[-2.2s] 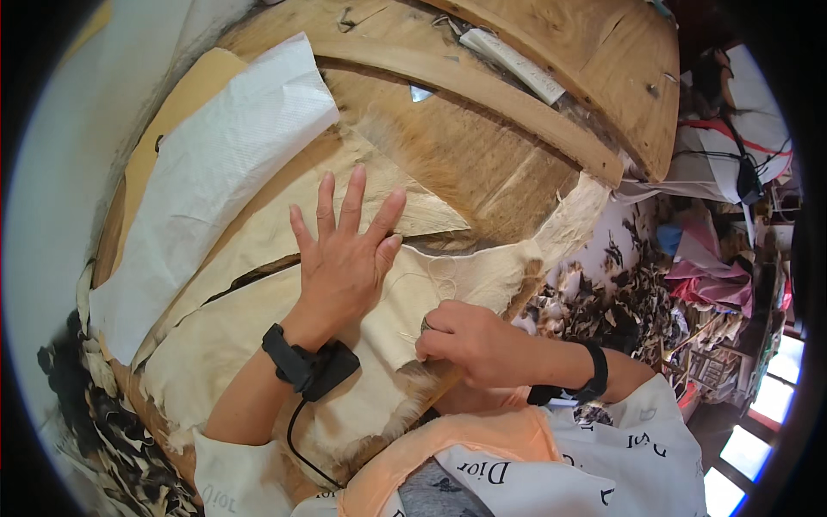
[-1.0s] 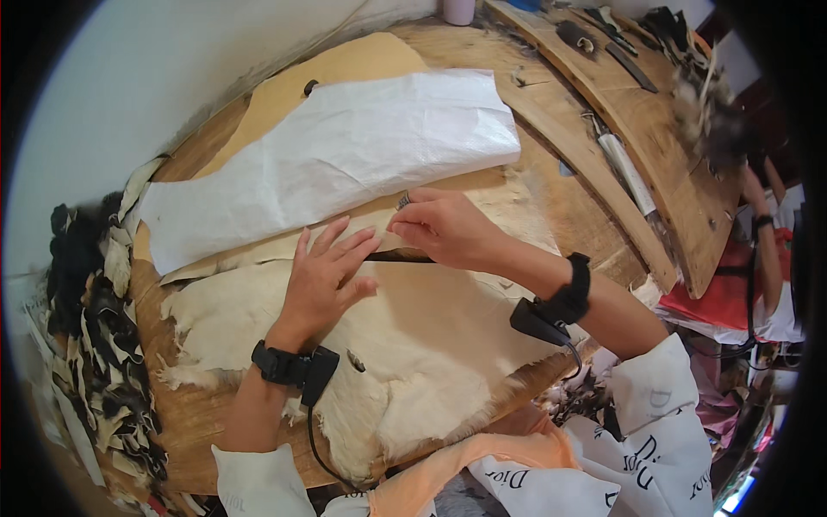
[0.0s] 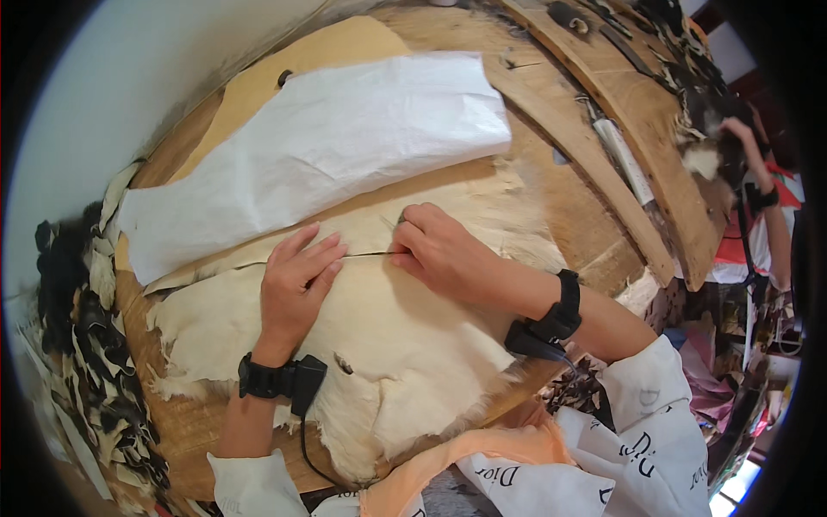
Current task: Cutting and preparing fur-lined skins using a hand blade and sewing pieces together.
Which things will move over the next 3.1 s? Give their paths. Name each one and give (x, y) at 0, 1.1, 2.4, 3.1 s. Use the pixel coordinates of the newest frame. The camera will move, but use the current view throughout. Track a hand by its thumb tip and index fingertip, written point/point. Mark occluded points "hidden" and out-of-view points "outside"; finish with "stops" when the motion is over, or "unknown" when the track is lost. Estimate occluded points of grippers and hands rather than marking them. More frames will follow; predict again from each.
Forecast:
sewing needle with pale thread: (390, 230) (498, 251) stops
large cream fur hide: (372, 336) (395, 346) stops
left hand: (335, 266)/(340, 247) (462, 277)/(471, 243) (463, 270)/(479, 256) (468, 270)/(478, 256)
right hand: (404, 256)/(406, 248) (516, 263)/(507, 255) (506, 261)/(514, 258) (502, 275)/(510, 258)

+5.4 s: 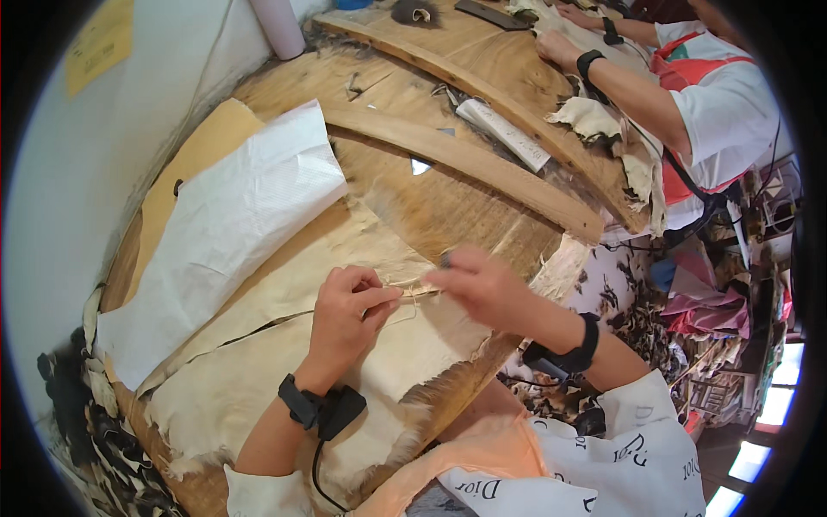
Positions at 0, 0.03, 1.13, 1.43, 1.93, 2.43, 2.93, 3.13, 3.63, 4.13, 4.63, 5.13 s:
sewing needle with pale thread: (421, 282) (430, 264) (402, 293) (404, 294) (398, 288) (441, 266) (387, 293) (384, 322) (561, 347) (607, 344) (432, 329) (493, 353)
right hand: (446, 287)/(435, 275) (450, 281)/(437, 267) (415, 294)/(414, 276) (414, 299)/(409, 271) (417, 308)/(397, 284) (446, 283)/(439, 272) (410, 314)/(406, 305) (412, 349)/(408, 341) (592, 348)/(586, 349) (612, 347)/(603, 333) (427, 335)/(448, 319) (501, 359)/(503, 351)

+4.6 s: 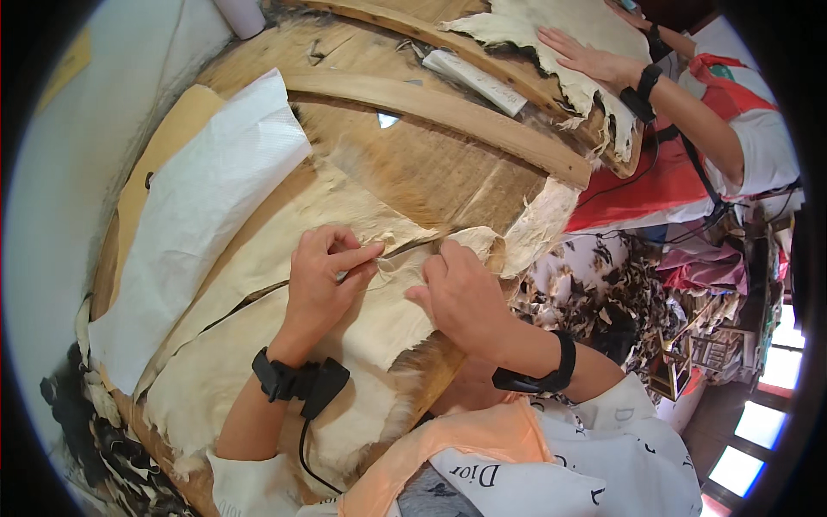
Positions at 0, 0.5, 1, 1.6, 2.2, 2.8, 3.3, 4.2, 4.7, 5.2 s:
sewing needle with pale thread: (416, 290) (482, 308) (387, 269) (388, 274) (405, 323) (447, 266) (378, 289) (537, 284) (488, 259) (260, 281)
large cream fur hide: (329, 352) (328, 351) (316, 362) (319, 351) (321, 360) (328, 357) (320, 364) (320, 364) (320, 364) (305, 367)
narrow cream fur hide strip: (282, 242) (274, 243) (279, 239) (276, 242) (276, 243) (280, 245) (275, 258) stops
left hand: (366, 270)/(378, 246) (371, 267)/(379, 249) (372, 298)/(396, 282) (369, 264)/(380, 255) (377, 287)/(378, 274) (366, 262)/(367, 253) (376, 293)/(384, 281) (419, 264)/(419, 260) (335, 263)/(338, 245) (257, 315)/(248, 300)
right hand: (411, 296)/(431, 278) (492, 315)/(492, 305) (406, 275)/(399, 268) (403, 291)/(400, 285) (433, 325)/(415, 320) (468, 276)/(464, 272) (415, 315)/(396, 312) (557, 287)/(544, 278) (505, 251)/(497, 249) (274, 275)/(273, 275)

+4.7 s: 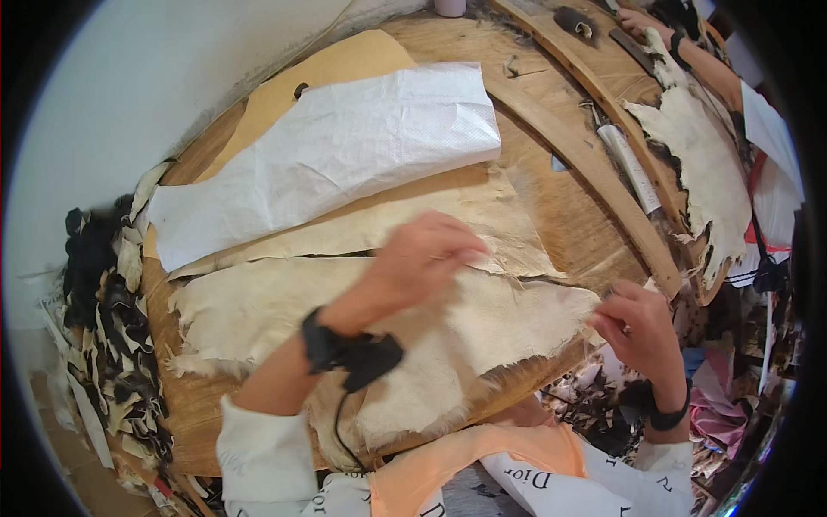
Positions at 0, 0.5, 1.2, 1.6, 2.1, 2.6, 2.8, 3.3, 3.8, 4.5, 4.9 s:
sewing needle with pale thread: (589, 319) (383, 240) (385, 226) (376, 251) (440, 141) (207, 293) (213, 289) (213, 287) (202, 279) (196, 268) (196, 270)
large cream fur hide: (388, 336) (373, 335) (374, 331) (362, 321) (340, 318) (302, 330) (300, 326) (298, 326) (287, 327) stops
left hand: (471, 262)/(478, 247) (362, 269)/(360, 250) (359, 268)/(356, 250) (353, 258)/(350, 250) (173, 325)/(172, 318) (187, 288)/(187, 290) (192, 289)/(193, 293) (188, 284)/(182, 284) (199, 291)/(195, 273) (195, 282)/(193, 266) (193, 285)/(193, 267)
right hand: (604, 319)/(601, 315) (400, 242)/(399, 241) (393, 259)/(396, 249) (393, 254)/(399, 244) (454, 159)/(442, 140) (213, 294)/(210, 291) (219, 291)/(217, 289) (219, 290)/(216, 286) (214, 282)/(207, 278) (205, 284)/(198, 274) (203, 284)/(199, 270)

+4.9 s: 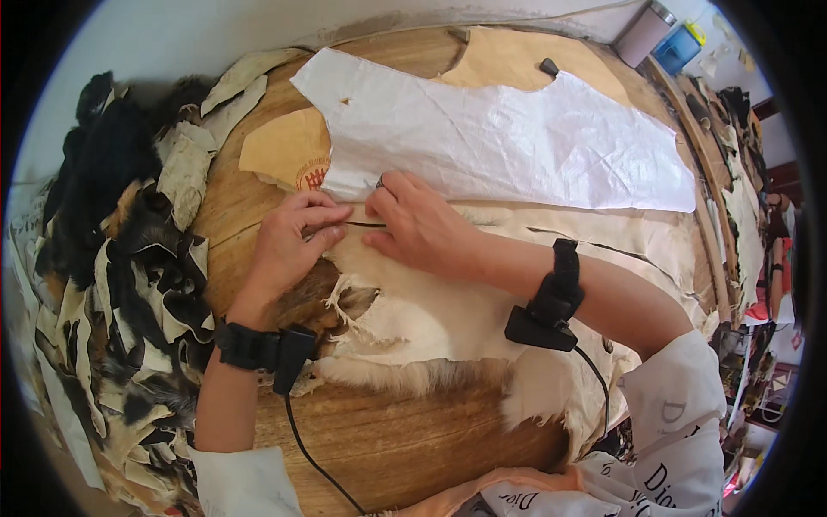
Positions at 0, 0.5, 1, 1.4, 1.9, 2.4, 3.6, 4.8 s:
sewing needle with pale thread: (367, 213) (366, 211) (359, 220) hidden hidden hidden (366, 216) (384, 198)
large cream fur hide: (501, 317) (497, 312) (513, 320) (577, 292) (592, 303) (593, 293) (509, 308) (504, 302)
narrow cream fur hide strip: (536, 217) (537, 214) (543, 225) (551, 210) (588, 219) (586, 219) (543, 212) (536, 221)
left hand: (339, 235)/(346, 207) (338, 226)/(342, 210) (338, 233)/(344, 216) (319, 223)/(323, 211) (316, 219)/(324, 206) (321, 227)/(324, 211) (356, 231)/(356, 214) (345, 224)/(352, 214)
right hand: (372, 238)/(377, 213) (374, 234)/(374, 212) (364, 239)/(370, 216) (347, 220)/(343, 213) (344, 209)/(351, 207) (343, 226)/(347, 225) (386, 219)/(386, 217) (391, 197)/(384, 178)

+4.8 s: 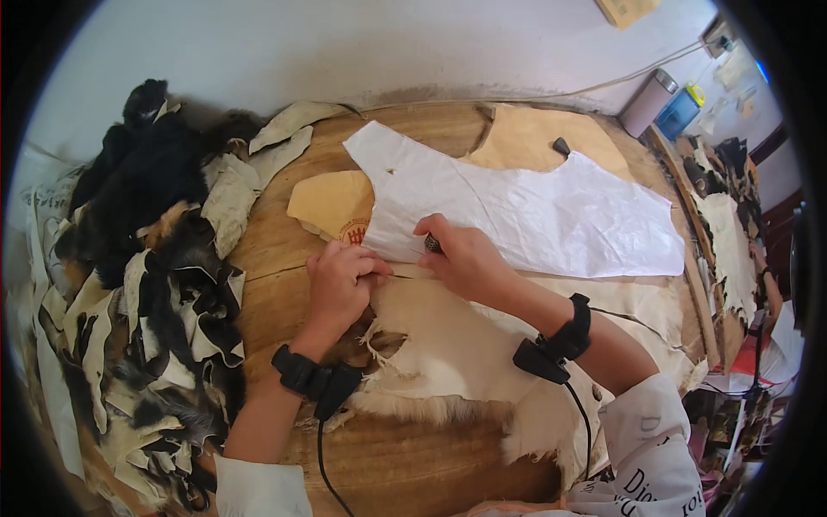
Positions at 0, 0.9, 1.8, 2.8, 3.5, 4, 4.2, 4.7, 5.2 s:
sewing needle with pale thread: (416, 260) (394, 266) (372, 258) (466, 227) (694, 196) (674, 237) (724, 237) (394, 302) (418, 307)
large cream fur hide: (510, 355) (505, 355) (499, 352) (501, 354) (501, 359) (498, 357) (506, 356) (517, 361) (518, 374)
narrow cream fur hide strip: (540, 286) (532, 280) (527, 281) (512, 278) (527, 283) (525, 283) (532, 282) (548, 282) (548, 287)
left hand: (377, 278)/(385, 270) (369, 275)/(383, 268) (370, 273)/(382, 263) (382, 286)/(389, 274) (378, 286)/(390, 272) (376, 286)/(391, 274) (382, 283)/(396, 273) (403, 304)/(411, 288) (392, 276)/(390, 269)
right hand: (422, 260)/(418, 243) (406, 280)/(403, 249) (400, 287)/(393, 268) (474, 214)/(467, 221) (740, 182)/(721, 147) (692, 237)/(697, 196) (746, 240)/(756, 194) (416, 297)/(418, 294) (431, 320)/(434, 312)

